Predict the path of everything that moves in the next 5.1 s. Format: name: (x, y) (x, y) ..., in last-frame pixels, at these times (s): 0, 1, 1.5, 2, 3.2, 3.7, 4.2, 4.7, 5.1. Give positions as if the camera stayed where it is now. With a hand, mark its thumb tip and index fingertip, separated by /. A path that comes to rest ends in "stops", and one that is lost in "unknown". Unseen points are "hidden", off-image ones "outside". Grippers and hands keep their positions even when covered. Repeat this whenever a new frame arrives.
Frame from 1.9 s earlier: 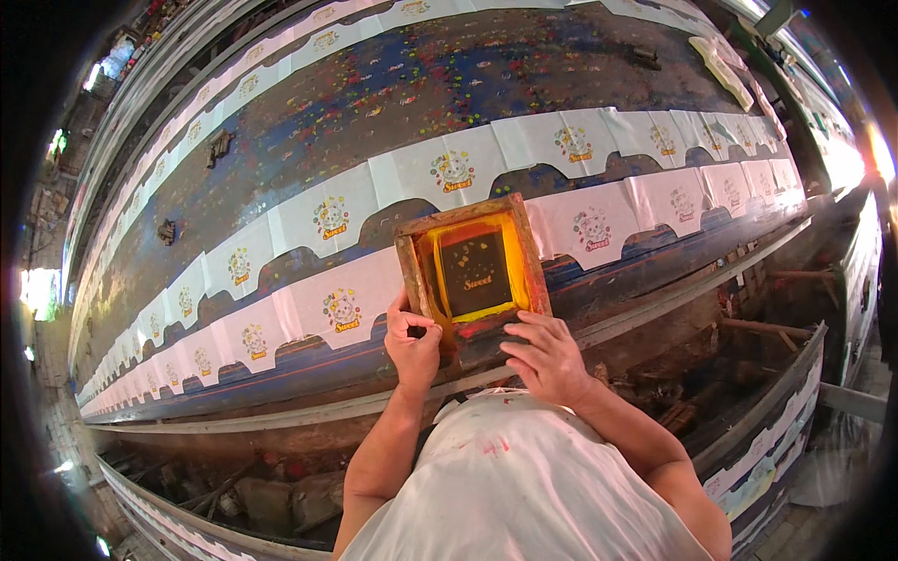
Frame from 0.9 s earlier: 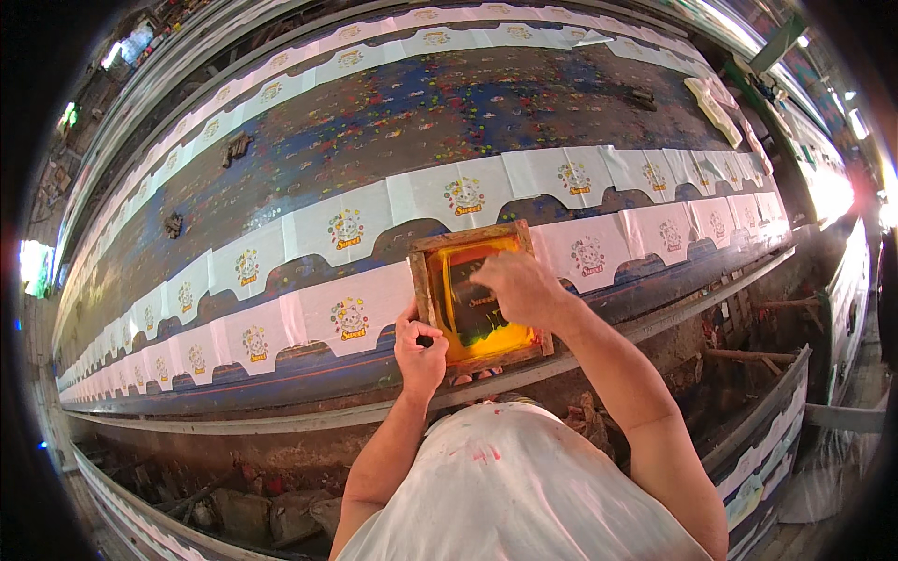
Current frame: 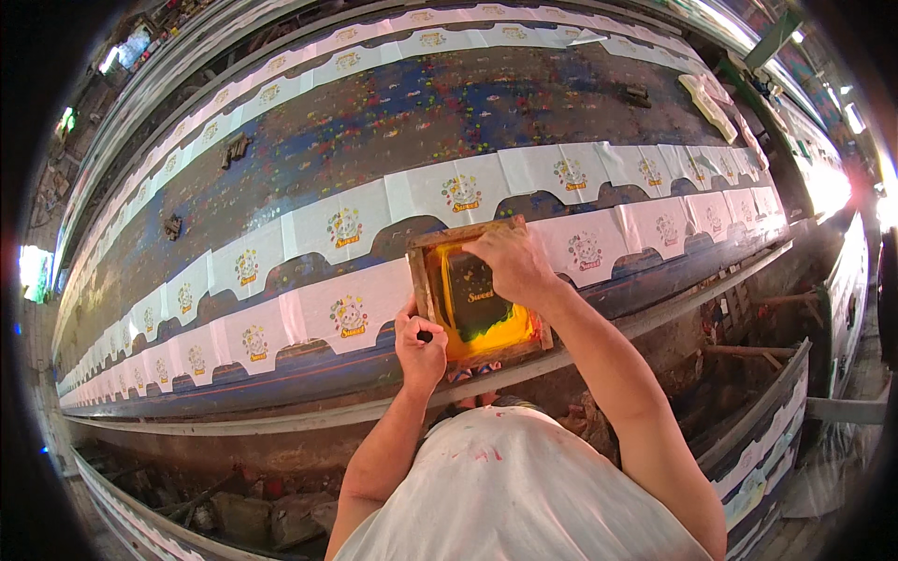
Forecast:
wooden screen printing frame with yellow ink: (478, 295) (483, 286) (576, 263) (582, 264) (578, 269) (579, 264) (578, 267) (580, 264) (599, 255)
small dark squeegee: (484, 257) (588, 314) (588, 314) (588, 314) (582, 246) (583, 300) (573, 236) (589, 312) (672, 283)
left hand: (440, 333)/(438, 335) (445, 330)/(442, 332) (535, 301)/(534, 301) (541, 304)/(537, 304) (546, 305)/(547, 307) (548, 303)/(548, 305) (545, 301)/(546, 302) (547, 300)/(546, 300) (563, 296)/(566, 298)
right hand: (491, 263)/(469, 249) (540, 344)/(542, 319) (627, 318)/(627, 297) (628, 321)/(628, 306) (601, 252)/(583, 241) (604, 306)/(591, 289) (599, 238)/(578, 222) (612, 319)/(593, 301) (641, 303)/(644, 280)

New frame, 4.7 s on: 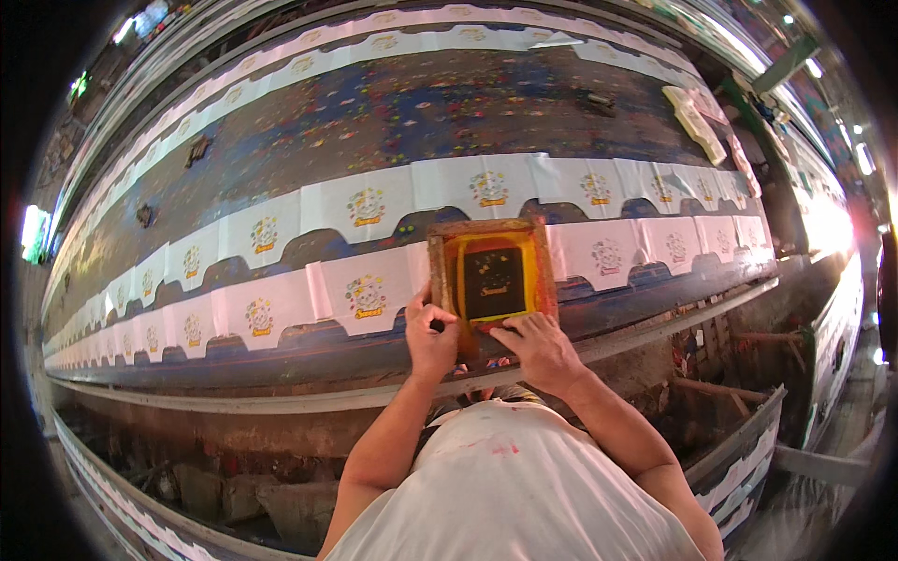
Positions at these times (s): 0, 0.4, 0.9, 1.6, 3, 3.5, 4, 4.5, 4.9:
wooden screen printing frame with yellow ink: (492, 288) (508, 280) (597, 269) (591, 271) (594, 271) (591, 272) (597, 269) (621, 260) (663, 257)
small dark squeegee: (498, 339) (607, 318) (607, 318) (607, 318) (599, 309) (591, 243) (596, 317) (663, 300) (663, 300)
left hand: (452, 322)/(448, 322) (462, 321)/(461, 324) (554, 302)/(554, 304) (558, 305)/(556, 305) (557, 291)/(553, 284) (548, 287)/(546, 274) (559, 290)/(560, 275) (587, 295)/(594, 284) (631, 282)/(635, 275)
right hand: (516, 352)/(494, 331) (556, 338)/(561, 313) (639, 324)/(645, 304) (630, 341)/(634, 321) (625, 311)/(608, 298) (619, 251)/(599, 234) (617, 330)/(605, 309) (652, 318)/(658, 296) (691, 309)/(696, 289)

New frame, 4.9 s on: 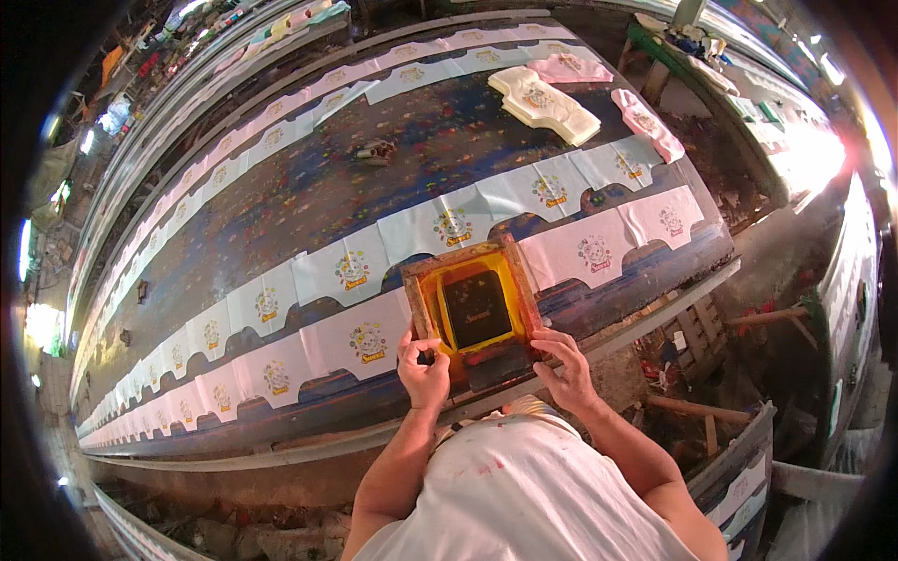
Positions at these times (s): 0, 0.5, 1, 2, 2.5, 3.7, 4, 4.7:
wooden screen printing frame with yellow ink: (474, 313) (479, 311) (481, 311) (487, 310) (484, 312) (485, 309) (485, 309) (563, 276)
small dark squeegee: (494, 365) (494, 365) (497, 361) (483, 279) (477, 278) (488, 335) (500, 361) (583, 323)
left hand: (438, 352)/(436, 344) (440, 351)/(437, 345) (443, 351)/(443, 345) (452, 349)/(450, 348) (450, 350)/(447, 350) (455, 347)/(452, 349) (453, 346)/(450, 346) (531, 311)/(527, 311)
right hand: (533, 368)/(532, 343) (546, 368)/(541, 347) (527, 372)/(520, 360) (497, 285)/(476, 277) (500, 279)/(467, 270) (508, 342)/(483, 328) (512, 377)/(492, 360) (617, 320)/(618, 297)

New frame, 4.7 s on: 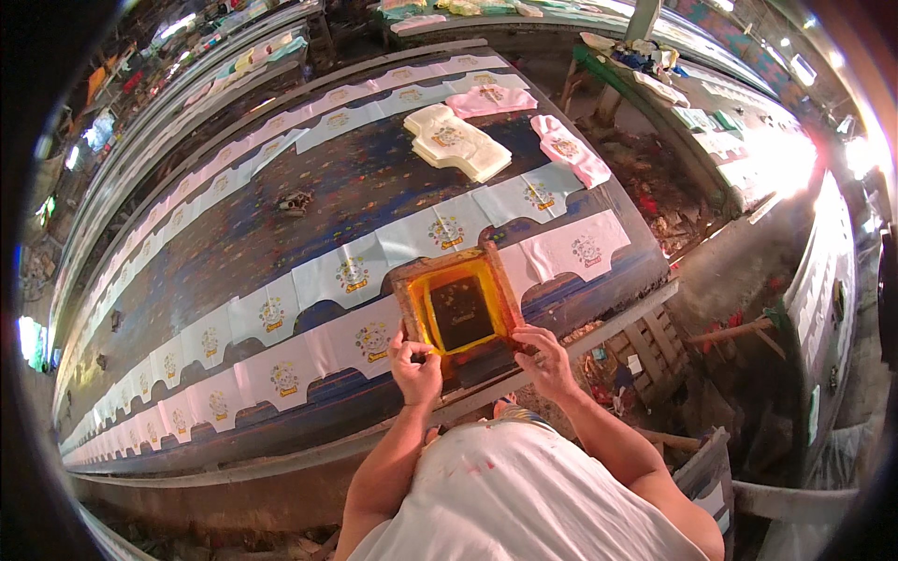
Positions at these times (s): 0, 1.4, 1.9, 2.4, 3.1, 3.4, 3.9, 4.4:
wooden screen printing frame with yellow ink: (459, 317) (488, 306) (490, 310) (477, 304) (474, 300) (479, 306) (488, 300) (500, 295)
small dark squeegee: (478, 363) (503, 351) (486, 286) (492, 340) (484, 322) (494, 347) (507, 341) (522, 343)
left hand: (431, 351)/(426, 351) (459, 347)/(455, 349) (448, 340)/(448, 333) (442, 339)/(437, 326) (439, 334)/(433, 322) (441, 334)/(435, 320) (455, 343)/(444, 323) (467, 341)/(467, 329)
right hand: (516, 359)/(515, 336) (521, 361)/(502, 344) (505, 295)/(484, 288) (502, 350)/(490, 337) (490, 331)/(477, 320) (507, 365)/(485, 346) (529, 341)/(528, 322) (553, 340)/(550, 320)

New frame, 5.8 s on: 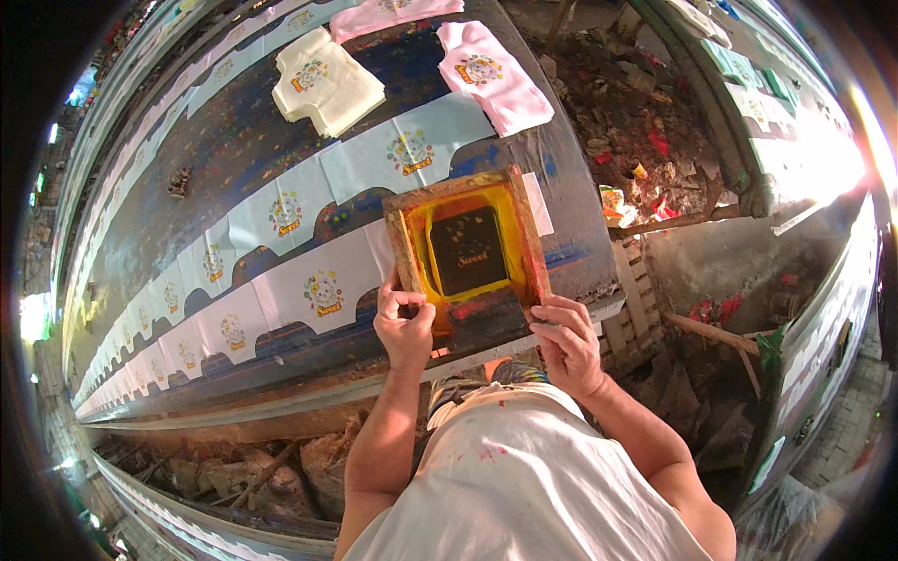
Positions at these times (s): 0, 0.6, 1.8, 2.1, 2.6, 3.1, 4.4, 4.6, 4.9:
wooden screen printing frame with yellow ink: (469, 261) (469, 255) (472, 252) (474, 243) (471, 232) (270, 343) outside outside (586, 536)
small dark squeegee: (485, 318) (480, 314) (464, 236) (471, 227) (513, 266) (575, 439) stops
left hand: (425, 303)/(422, 302) (428, 301)/(426, 305) (431, 295)/(429, 297) (439, 288)/(432, 288) (437, 276)/(430, 280) (288, 395)/(282, 408) (471, 559)/outside (528, 548)/(535, 553) (607, 497)/(617, 507)
right hand: (539, 335)/(534, 327) (496, 333)/(475, 308) (497, 253)/(465, 238) (496, 261)/(462, 246) (504, 311)/(491, 273) (375, 328)/(343, 333) (382, 554)/outside (430, 556)/outside (511, 532)/(527, 550)

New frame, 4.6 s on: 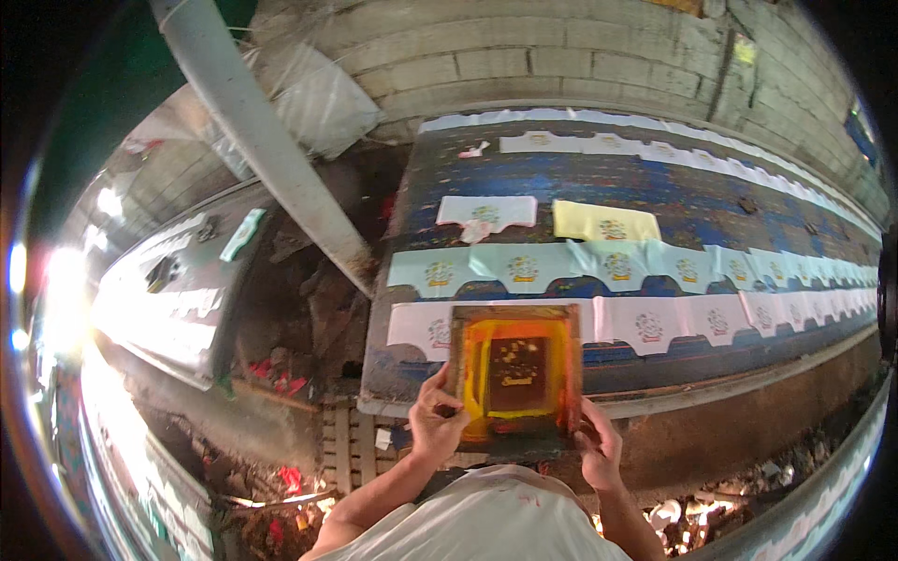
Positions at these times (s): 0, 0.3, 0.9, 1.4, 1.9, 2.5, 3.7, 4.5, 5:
wooden screen printing frame with yellow ink: (515, 379) (396, 414) (371, 355) (449, 346) (450, 349) (451, 350) (453, 344) (451, 350) (479, 341)
small dark squeegee: (519, 432) (519, 432) (519, 432) (519, 432) (519, 432) (441, 387) (441, 371) (438, 386) (475, 386)
left hand: (465, 408)/(457, 407) (369, 464)/(359, 461) (337, 390)/(331, 389) (409, 366)/(404, 364) (410, 367)/(404, 365) (410, 367)/(405, 367) (410, 358)/(410, 349) (415, 367)/(413, 346) (437, 365)/(438, 356)
right hand: (573, 434)/(579, 404) (477, 437)/(466, 405) (426, 401)/(426, 366) (495, 388)/(501, 366) (493, 387)/(500, 367) (447, 404)/(440, 382) (454, 381)/(436, 364) (445, 393)/(431, 375) (510, 393)/(517, 374)

